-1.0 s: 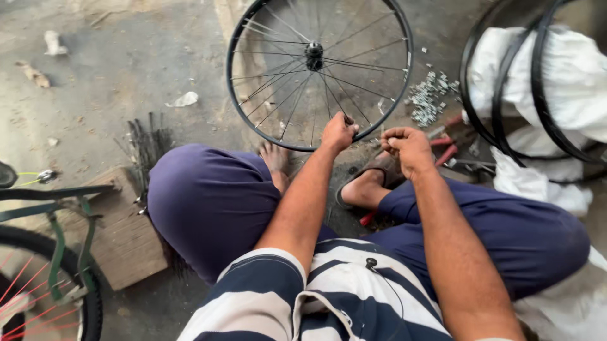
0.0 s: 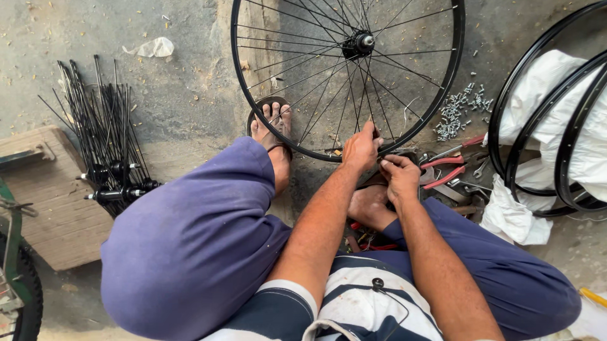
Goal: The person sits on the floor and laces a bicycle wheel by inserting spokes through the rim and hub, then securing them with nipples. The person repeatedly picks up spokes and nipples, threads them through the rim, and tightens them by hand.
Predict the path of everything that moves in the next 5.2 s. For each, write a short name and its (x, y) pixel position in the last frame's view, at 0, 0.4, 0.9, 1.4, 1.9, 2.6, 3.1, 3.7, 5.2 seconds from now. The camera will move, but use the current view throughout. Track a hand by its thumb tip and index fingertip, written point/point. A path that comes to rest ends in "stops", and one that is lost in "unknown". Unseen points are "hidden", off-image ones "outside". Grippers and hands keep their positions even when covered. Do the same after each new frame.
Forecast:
black spoked bicycle wheel: (353, 45) (351, 46) (347, 45) (343, 41) (339, 41) (334, 41) (336, 42) (337, 41) (341, 38)
left hand: (381, 140)/(373, 134) (378, 139)/(371, 134) (376, 145)/(369, 134) (370, 143)/(359, 128) (359, 142)/(357, 141) (358, 145)/(351, 144) (360, 146)/(358, 146) (359, 145)/(355, 144) (363, 142)/(357, 139)
right hand: (383, 159)/(386, 155) (377, 154)/(388, 151) (373, 153)/(382, 151) (363, 154)/(372, 150) (358, 151)/(362, 146) (356, 154)/(358, 149) (356, 154)/(359, 151) (356, 155)/(360, 149) (359, 151)/(361, 147)

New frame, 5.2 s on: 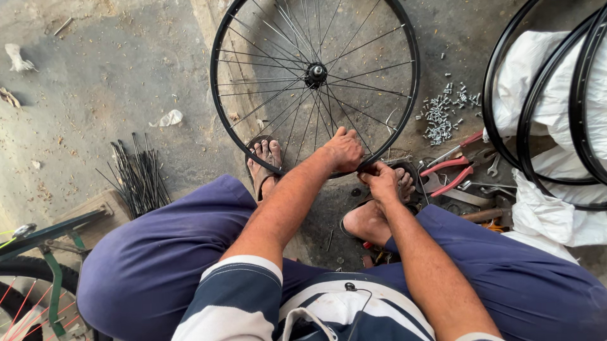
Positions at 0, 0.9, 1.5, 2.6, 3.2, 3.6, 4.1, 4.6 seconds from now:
left hand: (358, 160)/(354, 159) (357, 160)/(354, 160) (359, 153)/(356, 151) (372, 148)/(367, 144) (376, 151)/(371, 145) (377, 152)/(371, 145) (377, 155)/(369, 142) (376, 150)/(366, 141)
right hand: (358, 169)/(359, 165) (360, 169)/(360, 168) (357, 172)/(357, 170) (388, 159)/(388, 156) (383, 165)/(392, 161) (382, 163)/(392, 160) (380, 166)/(383, 160) (378, 162)/(379, 157)

